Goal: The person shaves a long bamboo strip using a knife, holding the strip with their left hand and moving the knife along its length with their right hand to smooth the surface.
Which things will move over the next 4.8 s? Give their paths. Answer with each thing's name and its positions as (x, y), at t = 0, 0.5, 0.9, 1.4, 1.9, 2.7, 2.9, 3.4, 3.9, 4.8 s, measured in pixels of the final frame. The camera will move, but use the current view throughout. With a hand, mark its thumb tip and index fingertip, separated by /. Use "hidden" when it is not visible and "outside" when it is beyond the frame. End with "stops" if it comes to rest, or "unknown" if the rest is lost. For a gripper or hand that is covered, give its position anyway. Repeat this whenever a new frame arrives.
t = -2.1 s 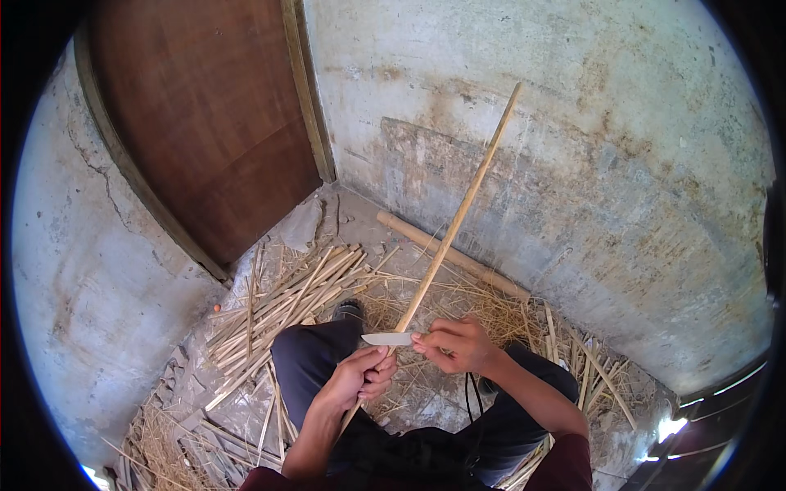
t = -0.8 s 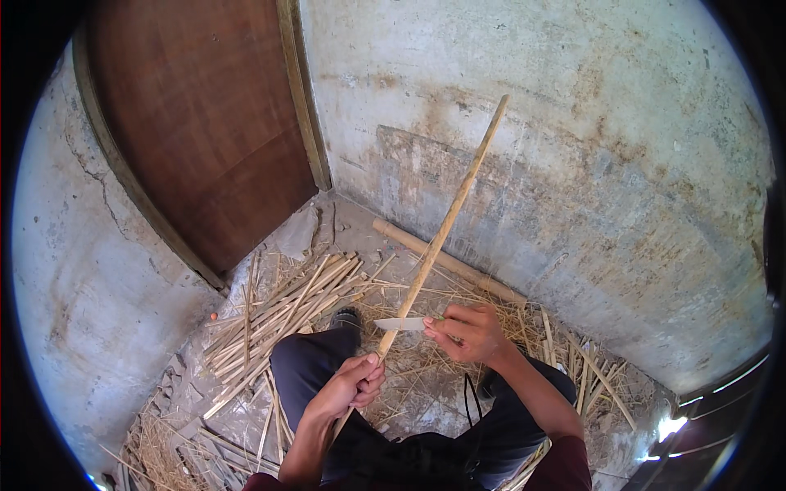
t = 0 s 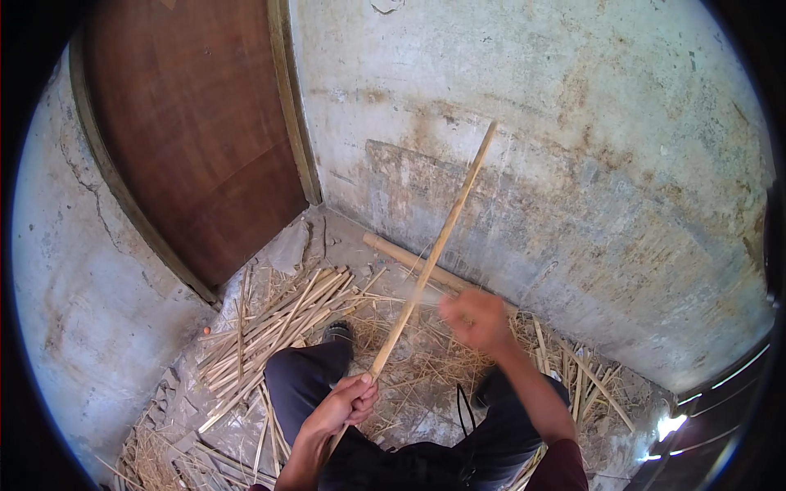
long bamboo strip: (420, 285) (426, 316) (433, 330) (417, 336) (413, 291) (429, 272) (429, 274) (424, 268) (430, 268) (434, 277)
green-handled knife: (436, 300) (485, 254) (521, 244) (510, 254) (495, 266) (403, 340) (398, 346) (393, 349) (392, 350) (420, 317)
left hand: (369, 374)/(364, 398) (363, 404)/(357, 423) (358, 419)/(350, 437) (351, 416)/(346, 434) (365, 370)/(359, 392) (381, 356)/(385, 381) (388, 360)/(388, 377) (405, 373)/(386, 376) (405, 377)/(392, 377) (397, 381)/(386, 383)
right hand: (447, 309)/(447, 305) (490, 261)/(491, 260) (517, 240)/(518, 243) (526, 279)/(533, 284) (489, 268)/(493, 257) (412, 357)/(408, 342) (410, 360)/(405, 347) (412, 361)/(401, 351) (413, 362)/(398, 353) (437, 328)/(431, 323)

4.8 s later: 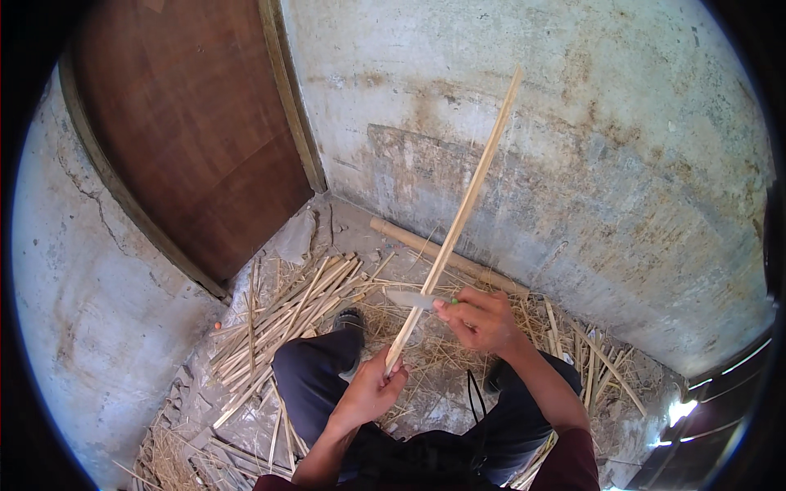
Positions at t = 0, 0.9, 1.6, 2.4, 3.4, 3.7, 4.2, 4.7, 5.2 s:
long bamboo strip: (441, 260) (431, 289) (427, 269) (440, 257) (435, 275) (428, 279) (433, 286) (429, 297) (412, 282)
green-handled knife: (427, 302) (483, 238) (414, 312) (418, 309) (464, 253) (457, 257) (453, 263) (503, 236) (513, 224)
left hand: (406, 369)/(396, 371) (392, 393)/(379, 395) (398, 372)/(387, 377) (396, 363)/(392, 374) (385, 387)/(381, 390) (379, 386)/(376, 392) (376, 397)/(372, 399) (369, 409)/(363, 414) (359, 380)/(355, 390)
right hand: (446, 313)/(439, 308) (486, 252)/(483, 246) (429, 324)/(422, 316) (440, 318)/(430, 312) (475, 262)/(471, 257) (464, 271)/(460, 265) (464, 273)/(459, 265) (504, 231)/(503, 229) (515, 234)/(516, 227)

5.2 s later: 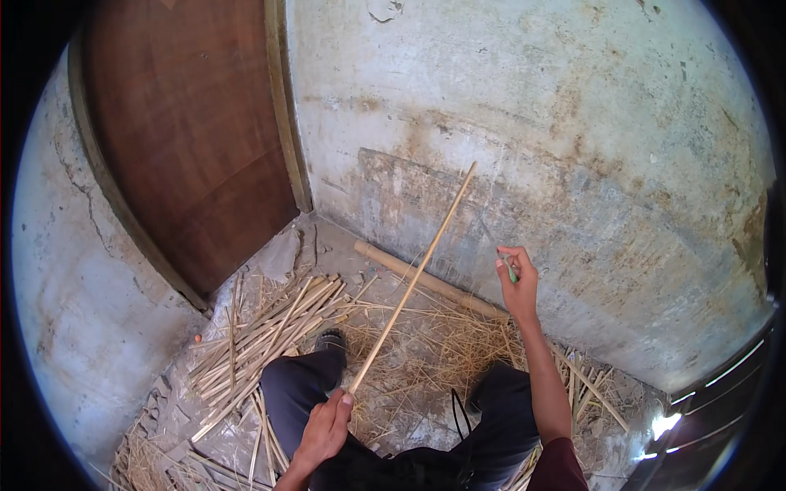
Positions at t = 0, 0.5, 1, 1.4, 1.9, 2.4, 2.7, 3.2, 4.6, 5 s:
long bamboo strip: (402, 304) (427, 276) (438, 275) (432, 281) (435, 275) (433, 280) (425, 291) (427, 304) (381, 351) (374, 320)
green-handled knife: (499, 252) (395, 345) (395, 358) (439, 302) (411, 337) (423, 322) (448, 292) (462, 275) hidden (502, 266)
left hand: (350, 398)/(345, 408) (381, 374)/(372, 381) (387, 374)/(386, 380) (380, 382)/(375, 397) (375, 379)/(374, 399) (373, 386)/(370, 404) (367, 396)/(362, 415) (358, 406)/(354, 424) (340, 414)/(331, 416) (339, 389)/(334, 393)
right hand: (500, 261)/(501, 255) (414, 353)/(403, 343) (411, 366)/(403, 358) (439, 321)/(437, 316) (424, 344)/(425, 342) (437, 327)/(435, 324) (457, 295)/(459, 297) (472, 284)/(471, 280) (524, 297)/(527, 295) (491, 266)/(492, 261)

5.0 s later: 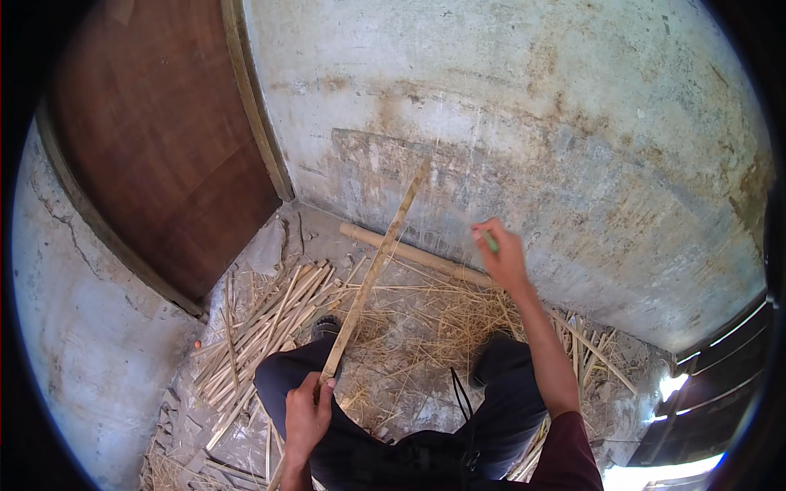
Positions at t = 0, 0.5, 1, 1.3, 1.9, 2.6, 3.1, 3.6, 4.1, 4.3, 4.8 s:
long bamboo strip: (356, 307) (391, 291) (400, 268) (405, 269) (403, 269) (410, 269) (396, 271) (392, 282) (404, 292) (398, 297) (406, 315)
green-handled knife: (485, 236) (374, 341) (371, 361) (390, 331) (378, 351) (379, 351) (381, 337) (421, 274) (424, 281) (431, 271) (498, 223)
left hand: (330, 383)/(326, 387) (349, 384)/(350, 397) (357, 372)/(363, 384) (361, 379)/(362, 394) (359, 375)/(364, 395) (359, 379)/(357, 403) (352, 378)/(351, 402) (348, 389)/(345, 411) (350, 393)/(347, 414) (345, 398)/(343, 419) (337, 418)/(334, 438)
right hand: (473, 236)/(473, 231) (391, 350)/(382, 339) (391, 367)/(378, 359) (405, 339)/(403, 336) (396, 357)/(384, 349) (400, 354)/(391, 346) (400, 341)/(394, 335) (433, 284)/(433, 281) (435, 290)/(437, 290) (446, 278)/(445, 277) (492, 223)/(493, 225)

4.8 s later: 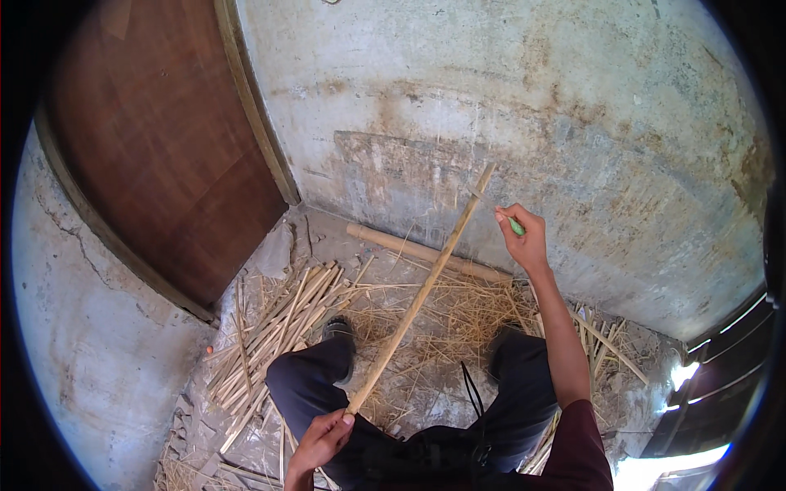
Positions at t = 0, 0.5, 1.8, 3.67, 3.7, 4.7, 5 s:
long bamboo strip: (414, 309) (396, 327) (412, 263) (410, 283) (411, 282) (419, 316) (403, 308)
green-handled knife: (501, 215) hidden (385, 344) (451, 248) (451, 247) (512, 210) (517, 208)
left hand: (348, 414)/(345, 434) (348, 414)/(343, 431) (371, 363)/(376, 388) (362, 393)/(363, 410) (361, 394)/(362, 411) (359, 418)/(356, 437) (352, 406)/(353, 429)
right hand: (496, 216)/(496, 217) (516, 231)/(522, 231) (404, 352)/(392, 343) (453, 263)/(453, 261) (455, 260)/(454, 258) (508, 207)/(507, 207) (517, 211)/(517, 213)

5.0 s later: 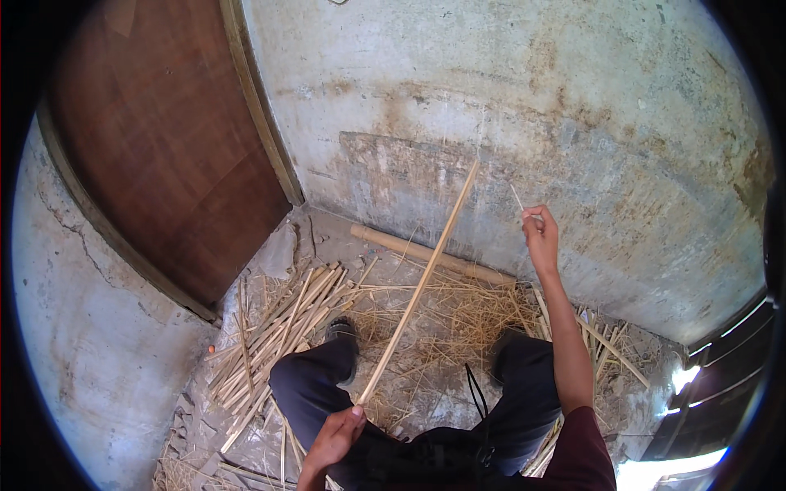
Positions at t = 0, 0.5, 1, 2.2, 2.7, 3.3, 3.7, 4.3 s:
long bamboo strip: (410, 309) (413, 267) (414, 253) (413, 251) (404, 251) (405, 260) (410, 272) (412, 265)
green-handled knife: (524, 211) (409, 304) (398, 334) (421, 294) (392, 335) (383, 348) (439, 263) (393, 328)
left hand: (357, 407)/(357, 430) (364, 370)/(378, 397) (369, 359)/(381, 384) (386, 377)/(381, 396) (378, 370)/(382, 392) (384, 371)/(375, 360) (384, 387)/(381, 390) (382, 372)/(376, 377)
right hand: (524, 214)/(524, 216) (423, 316)/(420, 304) (416, 343)/(407, 333) (430, 310)/(431, 308) (411, 343)/(406, 335) (401, 359)/(392, 350) (441, 276)/(443, 275) (407, 338)/(404, 332)

